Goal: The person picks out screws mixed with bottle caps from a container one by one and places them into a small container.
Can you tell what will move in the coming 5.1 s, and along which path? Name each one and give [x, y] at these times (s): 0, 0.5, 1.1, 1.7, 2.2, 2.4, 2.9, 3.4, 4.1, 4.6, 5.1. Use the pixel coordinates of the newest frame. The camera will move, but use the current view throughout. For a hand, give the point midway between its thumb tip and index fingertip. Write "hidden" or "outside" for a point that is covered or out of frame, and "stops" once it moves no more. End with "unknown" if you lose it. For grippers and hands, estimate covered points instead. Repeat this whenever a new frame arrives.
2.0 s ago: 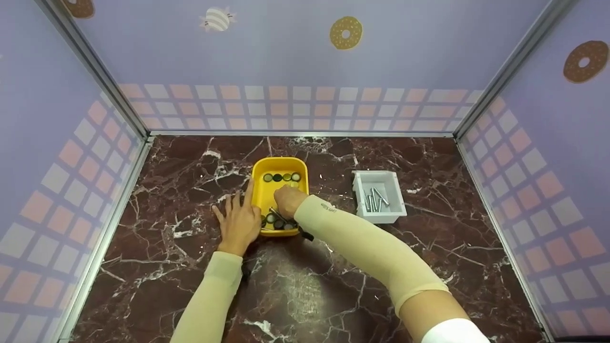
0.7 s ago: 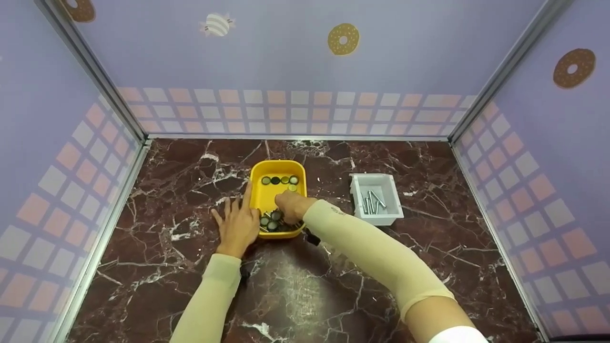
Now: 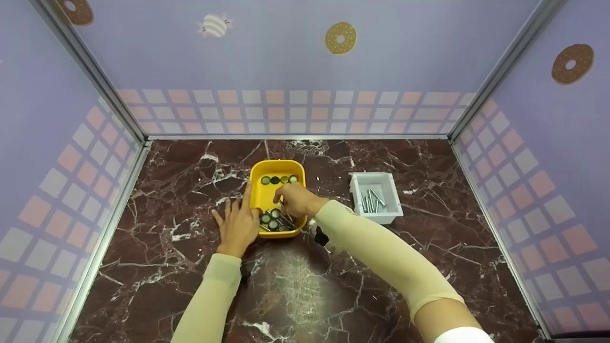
silver metal screw: [283, 203] [285, 196] [286, 192] [295, 190] [308, 190] [316, 189] [331, 185] [348, 183] [365, 180] [371, 183] [368, 187]
right hand: [277, 202] [278, 192] [280, 189] [289, 189] [303, 189] [311, 188] [325, 184] [341, 180] [360, 177] [366, 180] [363, 184]

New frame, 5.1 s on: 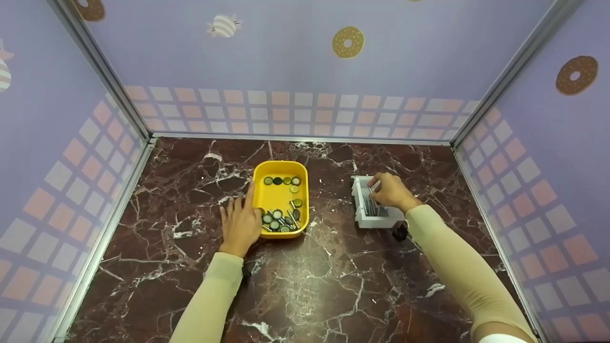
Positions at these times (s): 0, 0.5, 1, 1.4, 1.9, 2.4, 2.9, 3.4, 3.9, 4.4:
right hand: [366, 188] [365, 189] [353, 178] [328, 183] [296, 195] [283, 207] [274, 218] [268, 214] [276, 208] [272, 204]

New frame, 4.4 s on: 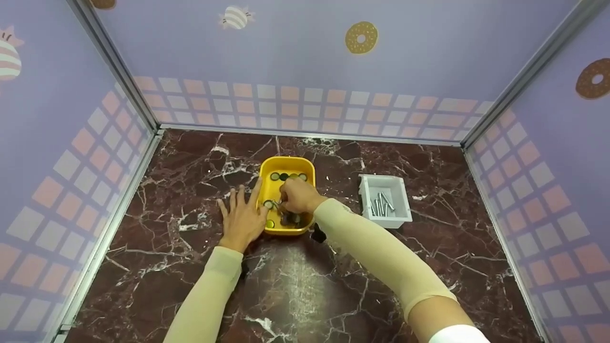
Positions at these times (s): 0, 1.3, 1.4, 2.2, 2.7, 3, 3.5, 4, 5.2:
silver metal screw: hidden [305, 203] [308, 204] [341, 205] [369, 203] [378, 201] [384, 193] [383, 195] hidden
right hand: [278, 201] [293, 191] [296, 192] [329, 194] [361, 191] [370, 189] [380, 187] [381, 187] [362, 183]

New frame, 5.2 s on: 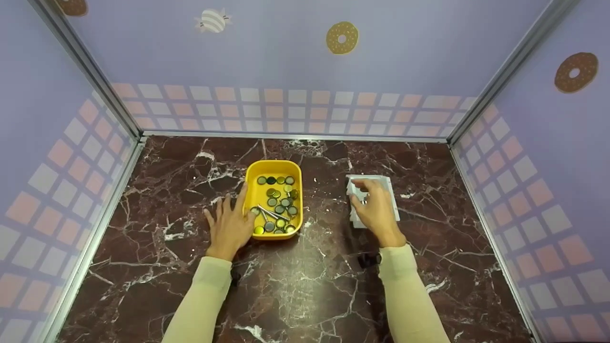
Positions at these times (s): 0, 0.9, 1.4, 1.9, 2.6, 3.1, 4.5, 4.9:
silver metal screw: [270, 212] [270, 212] [270, 212] [270, 212] hidden hidden [280, 201] [294, 200]
right hand: [348, 184] [295, 205] [274, 207] [262, 204] [261, 209] [264, 212] [274, 200] [288, 198]

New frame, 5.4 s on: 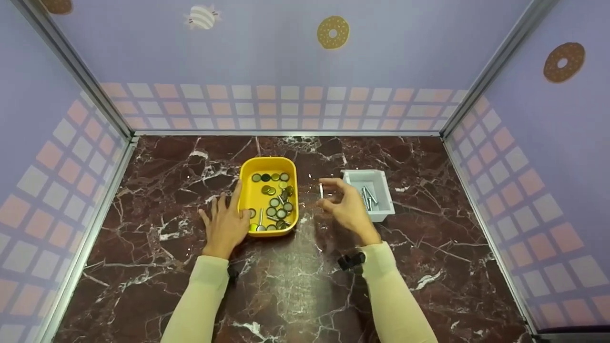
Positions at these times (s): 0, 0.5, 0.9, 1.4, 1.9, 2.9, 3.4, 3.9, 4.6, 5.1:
silver metal screw: [321, 191] [351, 188] [363, 188] [366, 189] [367, 191] hidden hidden hidden hidden hidden
right hand: [316, 189] [348, 186] [359, 185] [362, 184] [363, 184] [341, 183] [302, 196] [264, 210] [264, 216] [267, 203]

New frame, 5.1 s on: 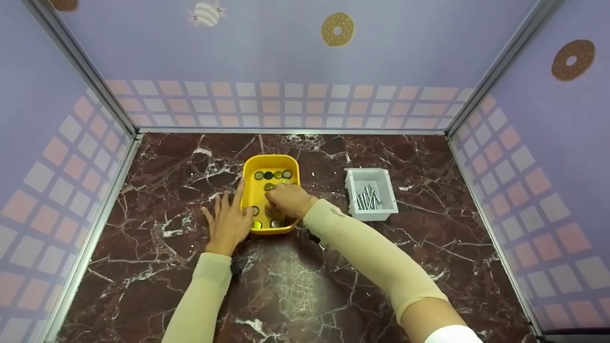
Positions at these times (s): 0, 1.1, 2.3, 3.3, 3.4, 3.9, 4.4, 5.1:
silver metal screw: hidden [284, 185] [351, 171] [363, 179] [363, 179] [363, 186] hidden hidden
right hand: [270, 201] [278, 181] [349, 169] [358, 180] [358, 180] [361, 182] [359, 179] [329, 172]

